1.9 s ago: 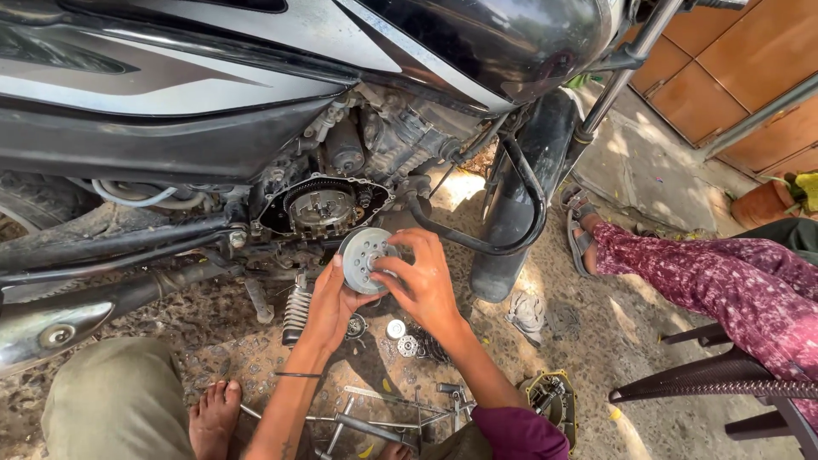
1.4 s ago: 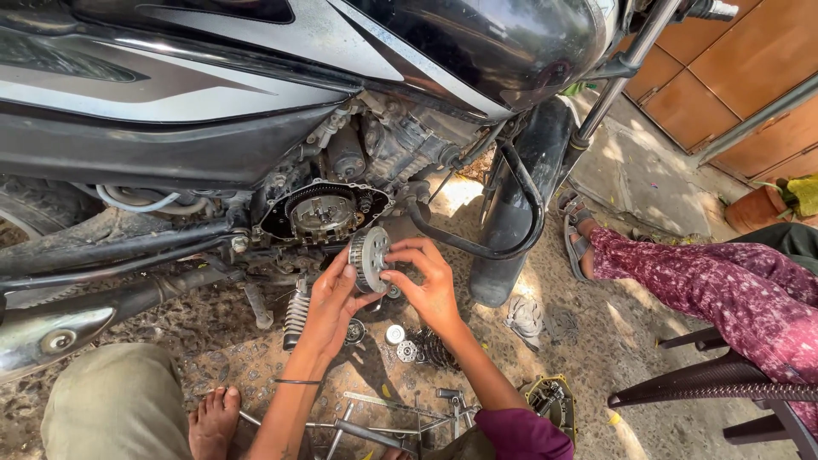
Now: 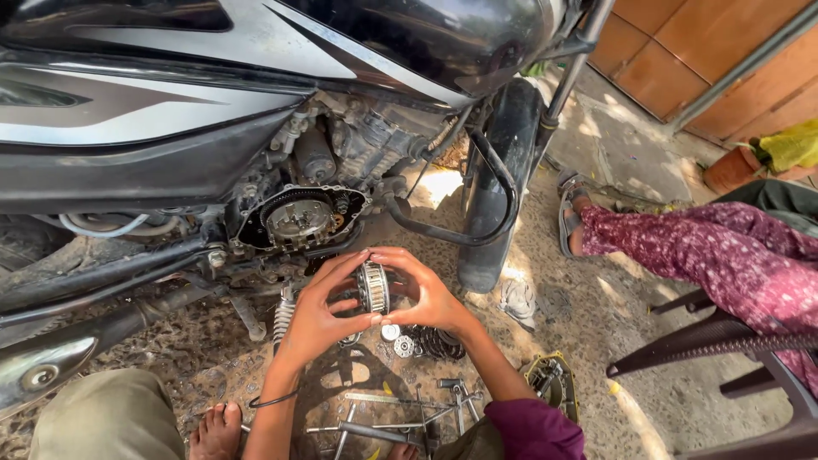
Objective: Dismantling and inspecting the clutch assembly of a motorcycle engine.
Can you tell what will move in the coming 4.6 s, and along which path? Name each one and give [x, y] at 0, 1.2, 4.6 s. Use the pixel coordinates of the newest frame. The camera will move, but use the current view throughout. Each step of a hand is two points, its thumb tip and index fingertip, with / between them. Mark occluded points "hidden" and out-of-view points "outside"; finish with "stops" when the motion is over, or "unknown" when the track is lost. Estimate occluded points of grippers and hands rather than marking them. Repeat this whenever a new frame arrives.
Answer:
left hand: [377, 321]/[366, 253] [380, 317]/[362, 248] [309, 279]/[309, 226]

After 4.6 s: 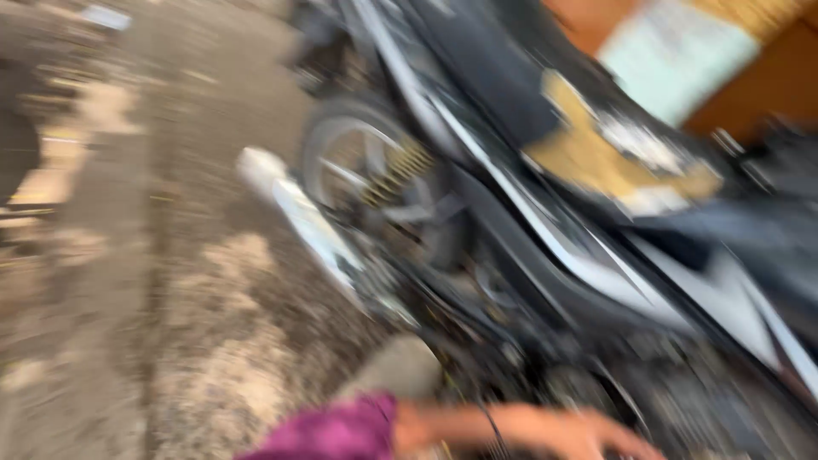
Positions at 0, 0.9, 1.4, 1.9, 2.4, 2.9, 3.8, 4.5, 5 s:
silver splined clutch hub assembly: hidden outside outside outside outside outside [614, 459] [579, 455] [581, 395]
left hand: [601, 448]/[635, 412] outside/[661, 439] outside/[658, 449] outside/[654, 444] outside/[648, 438] outside/[646, 442] outside/[637, 425] [577, 454]/[596, 437] [562, 391]/[577, 371]

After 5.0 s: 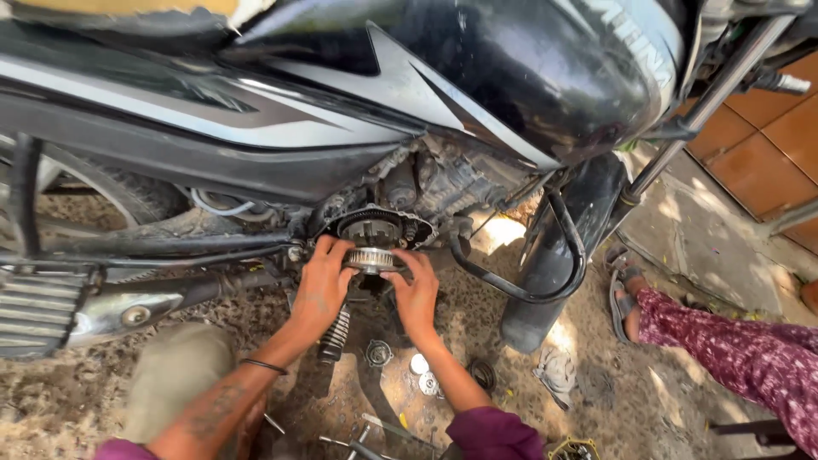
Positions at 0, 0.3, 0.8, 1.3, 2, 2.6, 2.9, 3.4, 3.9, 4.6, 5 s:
silver splined clutch hub assembly: [371, 261] [375, 261] [396, 276] [390, 265] [381, 276] [377, 254] stops
left hand: [354, 271]/[353, 247] [347, 279]/[352, 259] [366, 288]/[373, 281] [361, 280]/[360, 245] [356, 287]/[359, 265] [358, 271]/[350, 257] [355, 266]/[349, 260] [358, 267]/[350, 262] [354, 263]/[347, 261] [354, 255]/[345, 251] [370, 253]/[336, 240]
right hand: [389, 274]/[394, 252] [402, 278]/[397, 262] [426, 275]/[418, 261] [407, 285]/[413, 257] [401, 288]/[402, 269] [394, 268]/[400, 243] [392, 266]/[401, 245] [390, 257]/[403, 239] [389, 255]/[407, 250] [396, 256]/[408, 254] [386, 269]/[411, 267]

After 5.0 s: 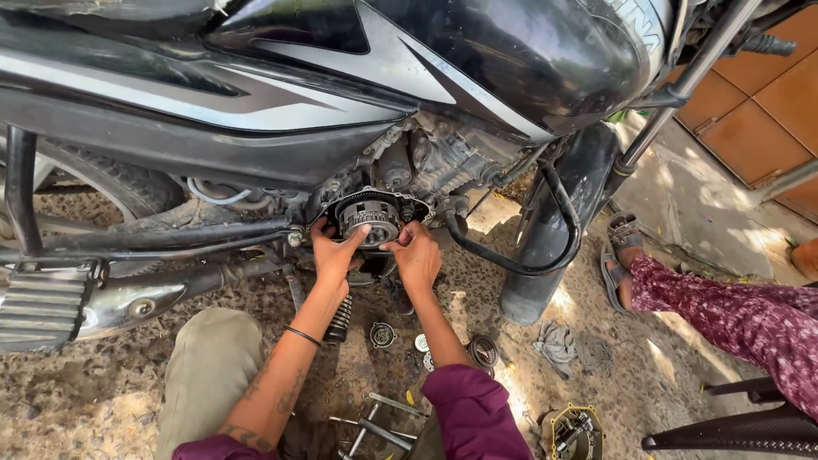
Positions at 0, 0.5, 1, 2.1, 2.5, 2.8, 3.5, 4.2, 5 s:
left hand: [365, 230]/[330, 219] [367, 227]/[336, 218] [371, 228]/[333, 218] [364, 230]/[372, 238] [365, 231]/[373, 240] [361, 232]/[365, 244] [360, 230]/[362, 237] [355, 239]/[357, 243] [351, 241]/[344, 237]
right hand: [382, 244]/[407, 242] [384, 243]/[404, 238] [379, 229]/[384, 219] [386, 232]/[418, 219] [385, 229]/[418, 212] [388, 231]/[422, 218] [380, 226]/[406, 210] [387, 230]/[418, 217] [390, 229]/[415, 213]

